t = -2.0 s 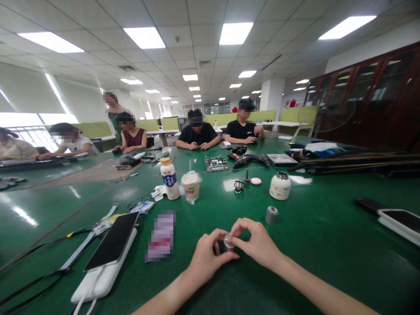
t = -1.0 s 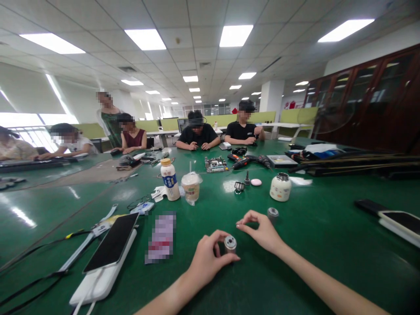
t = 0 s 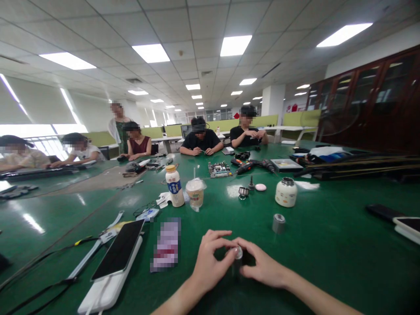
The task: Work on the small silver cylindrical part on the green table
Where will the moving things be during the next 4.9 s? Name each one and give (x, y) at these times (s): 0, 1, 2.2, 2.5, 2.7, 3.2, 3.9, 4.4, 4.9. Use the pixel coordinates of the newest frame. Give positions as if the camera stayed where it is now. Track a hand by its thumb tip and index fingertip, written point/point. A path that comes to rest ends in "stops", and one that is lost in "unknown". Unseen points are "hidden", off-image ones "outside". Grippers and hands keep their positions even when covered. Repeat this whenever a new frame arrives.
left hand: (235, 249)/(239, 248) (218, 235)/(219, 235) (235, 254)/(239, 237) (231, 253)/(239, 236) (234, 251)/(236, 237) (235, 251)/(235, 238) (216, 241)/(217, 232) (236, 247)/(232, 238) (235, 251)/(234, 236)
right hand: (241, 267)/(229, 253) (229, 271)/(225, 248) stops

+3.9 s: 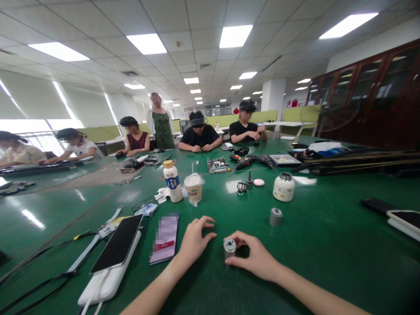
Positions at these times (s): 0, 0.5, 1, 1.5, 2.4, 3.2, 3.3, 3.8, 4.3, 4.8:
left hand: (214, 235)/(215, 226) (233, 241)/(229, 232) (232, 244)/(231, 230) (232, 244)/(233, 231) (214, 235)/(214, 223) (233, 247)/(230, 232) (233, 247)/(229, 232) (231, 246)/(233, 235) (209, 231)/(210, 221) (230, 238)/(225, 228)

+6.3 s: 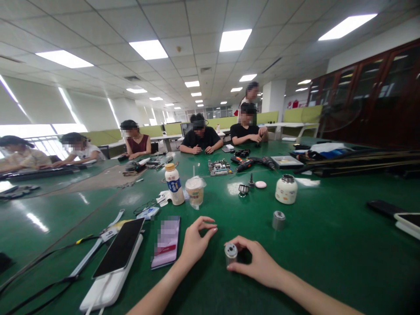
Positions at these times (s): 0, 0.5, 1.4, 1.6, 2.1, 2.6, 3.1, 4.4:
left hand: (217, 230)/(215, 223) (234, 248)/(232, 240) (214, 236)/(214, 225) (216, 235)/(213, 225) (233, 248)/(232, 237) (231, 249)/(236, 232) (234, 247)/(235, 231) (232, 250)/(236, 238)

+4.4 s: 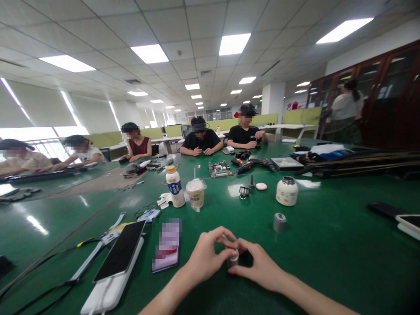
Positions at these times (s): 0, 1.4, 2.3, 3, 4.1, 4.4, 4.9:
left hand: (233, 253)/(236, 241) (215, 241)/(219, 228) (234, 252)/(237, 240) (233, 253)/(237, 232) (235, 247)/(231, 235) (234, 251)/(233, 238) (236, 254)/(234, 237)

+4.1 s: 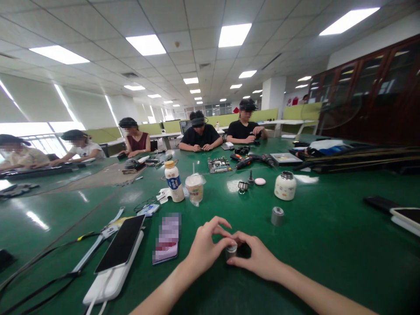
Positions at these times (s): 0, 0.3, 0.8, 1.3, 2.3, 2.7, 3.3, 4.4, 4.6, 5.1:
left hand: (234, 240)/(230, 228) (233, 243)/(232, 231) (235, 246)/(233, 230) (229, 243)/(237, 224) (219, 227)/(213, 221) (235, 244)/(229, 236) (234, 244)/(231, 230) (232, 238)/(226, 235) (232, 241)/(227, 237) (227, 240)/(231, 227)

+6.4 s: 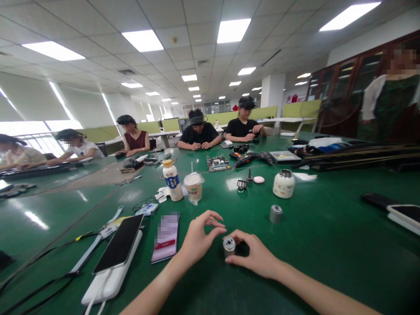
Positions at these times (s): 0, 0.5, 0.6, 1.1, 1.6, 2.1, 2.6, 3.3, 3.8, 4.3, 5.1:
left hand: (222, 229)/(221, 222) (230, 242)/(233, 230) (226, 241)/(233, 227) (230, 242)/(231, 224) (229, 245)/(231, 222) (211, 221)/(208, 213) (215, 229)/(215, 218) (223, 241)/(235, 228) (223, 235)/(224, 229) (208, 231)/(210, 219) (231, 242)/(229, 231)

